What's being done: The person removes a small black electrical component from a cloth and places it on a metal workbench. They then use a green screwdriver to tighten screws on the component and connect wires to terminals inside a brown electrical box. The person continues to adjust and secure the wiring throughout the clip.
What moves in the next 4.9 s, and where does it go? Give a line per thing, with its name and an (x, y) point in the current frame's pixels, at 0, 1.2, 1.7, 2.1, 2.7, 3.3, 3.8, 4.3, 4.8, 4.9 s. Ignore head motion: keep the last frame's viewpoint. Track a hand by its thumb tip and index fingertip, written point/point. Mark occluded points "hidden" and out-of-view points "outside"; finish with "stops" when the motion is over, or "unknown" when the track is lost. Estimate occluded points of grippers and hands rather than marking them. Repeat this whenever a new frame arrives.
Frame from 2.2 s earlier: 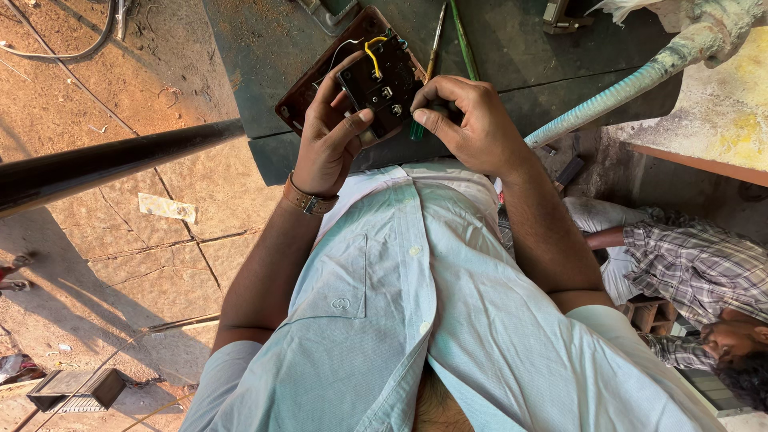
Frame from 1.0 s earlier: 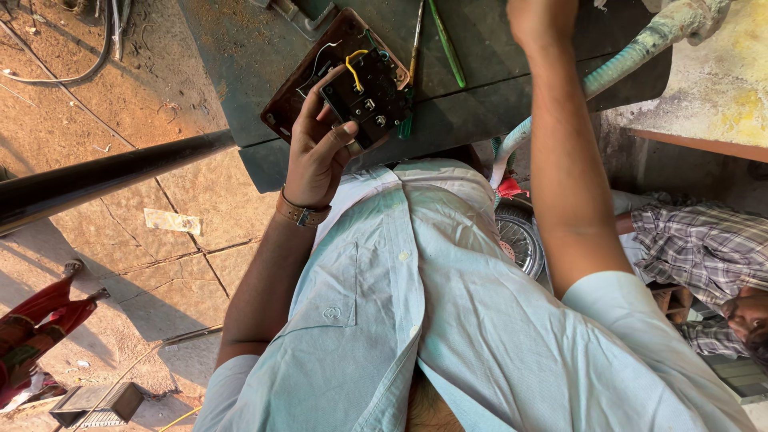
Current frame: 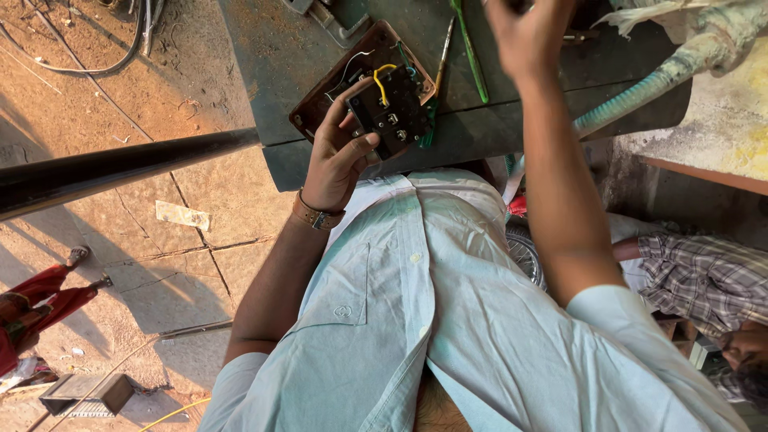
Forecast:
black electrical component with yellow wire: (389, 110) (405, 123) (405, 128) (404, 124) (405, 125) (392, 111) (440, 130) (455, 120) (452, 101) (451, 102)
green-handled screwdriver: (439, 80) (439, 80) (439, 80) (439, 80) (434, 79) (430, 79) (519, 91) (549, 83) (537, 97) (530, 100)
left hand: (378, 137)/(366, 77) (396, 147)/(387, 86) (394, 150)/(388, 91) (393, 149)/(388, 89) (391, 150)/(387, 89) (375, 137)/(369, 81) (424, 148)/(429, 100) (441, 131)/(437, 105) (440, 106)/(429, 96) (440, 108)/(428, 98)

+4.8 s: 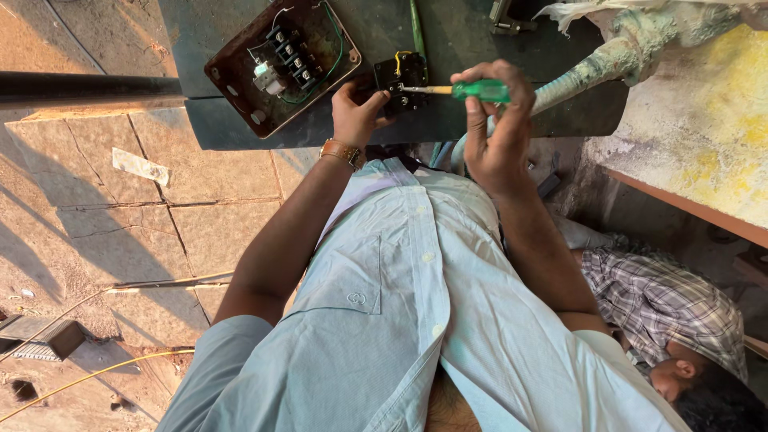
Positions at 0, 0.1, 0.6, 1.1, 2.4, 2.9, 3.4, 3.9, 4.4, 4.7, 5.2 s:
green-handled screwdriver: (456, 90) (450, 92) (440, 86) (438, 84) (406, 87) (407, 91) (409, 90) (408, 89) (410, 85) (422, 81) (434, 78)
right hand: (472, 97)/(496, 65) (465, 100)/(483, 67) (458, 92)/(470, 58) (452, 88)/(464, 53) (426, 86)/(419, 55) (414, 94)/(410, 65) (424, 91)/(415, 64) (414, 89)/(406, 61) (420, 87)/(412, 59) (425, 79)/(435, 50) (437, 73)/(465, 41)

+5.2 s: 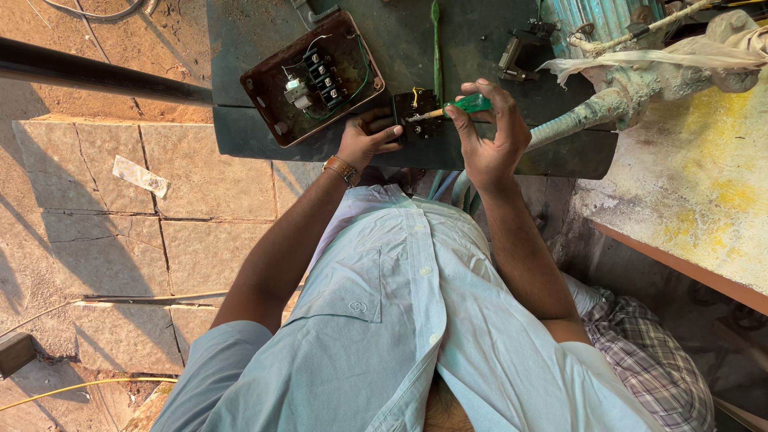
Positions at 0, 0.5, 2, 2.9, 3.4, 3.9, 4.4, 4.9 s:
green-handled screwdriver: (448, 110) (447, 112) (427, 112) (424, 116) (425, 116) (423, 117) stops
right hand: (449, 107)/(478, 81) (447, 113)/(473, 90) (442, 117)/(439, 89) (431, 119)/(431, 97) (432, 117)/(429, 96) (437, 122)/(424, 103) (434, 113)/(430, 101) (442, 116)/(424, 95)

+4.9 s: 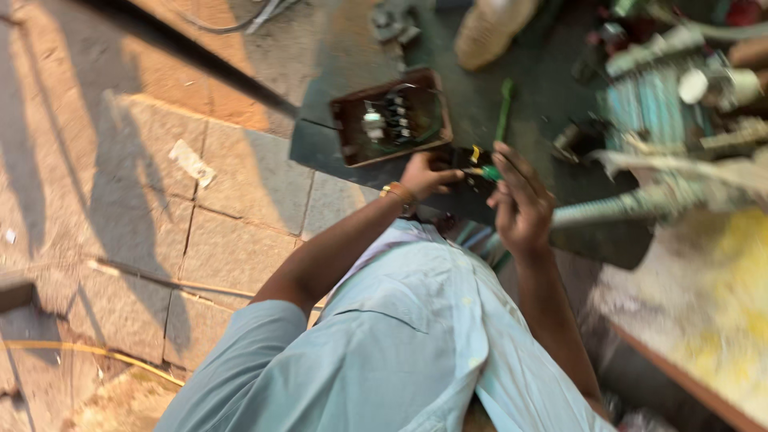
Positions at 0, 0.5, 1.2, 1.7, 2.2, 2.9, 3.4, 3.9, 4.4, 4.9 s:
green-handled screwdriver: (486, 173) (490, 166) (543, 157) (551, 158) (545, 163) (517, 154) (522, 154) (515, 147) (507, 152) (506, 151)
left hand: (469, 169)/(457, 151) (470, 169)/(456, 154) (480, 165)/(448, 146) (463, 190)/(453, 145) (445, 198)/(475, 152) (446, 197)/(474, 165) stops
right hand: (507, 177)/(497, 155) (502, 169)/(506, 148) (560, 159)/(597, 137) (546, 160)/(580, 130) (551, 167)/(597, 146) (520, 157)/(555, 135) (521, 153)/(561, 132) (536, 146)/(551, 121) (522, 146)/(530, 122) (527, 143)/(534, 120)

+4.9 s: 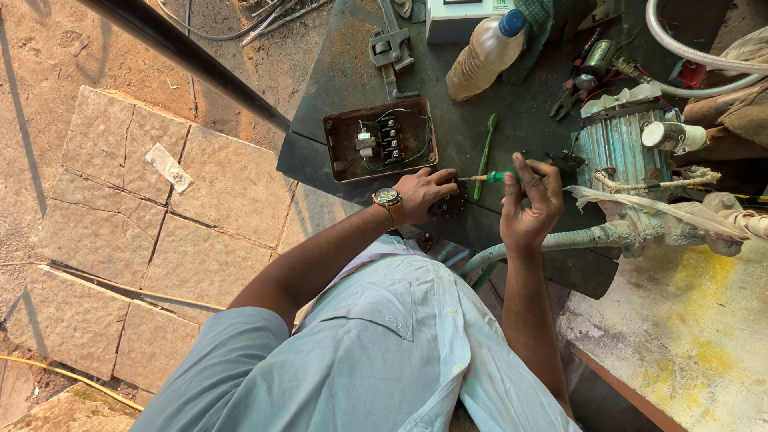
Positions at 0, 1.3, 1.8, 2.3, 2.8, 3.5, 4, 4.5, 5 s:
green-handled screwdriver: (490, 178) (482, 179) (482, 177) (477, 177) (481, 171) (480, 174) (481, 173) (490, 172) (522, 178)
right hand: (510, 172)/(516, 151) (505, 176)/(509, 158) (514, 174)/(510, 152) (506, 176)/(501, 157) (509, 164)/(505, 151) (508, 168)/(502, 145) (503, 168)/(499, 150) (498, 169)/(516, 147) (524, 176)/(552, 153)

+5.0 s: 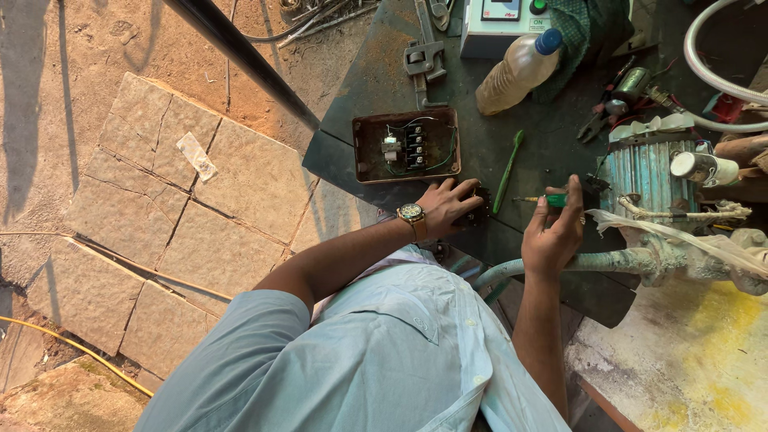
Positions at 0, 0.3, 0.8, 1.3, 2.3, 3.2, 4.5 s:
green-handled screwdriver: (544, 199) (546, 202) (526, 219) (521, 223) (518, 223) (518, 224) (516, 231)
left hand: (460, 228)/(482, 200) (468, 231)/(483, 202) (478, 230)/(480, 202) (477, 230)/(481, 202) (471, 231)/(482, 203) (470, 232)/(482, 204) (465, 235)/(478, 207)
right hand: (546, 197)/(576, 177) (552, 201)/(592, 180) (538, 218)/(578, 202) (531, 220)/(568, 204) (529, 223)/(563, 204) (528, 223)/(561, 203) (525, 235)/(558, 217)

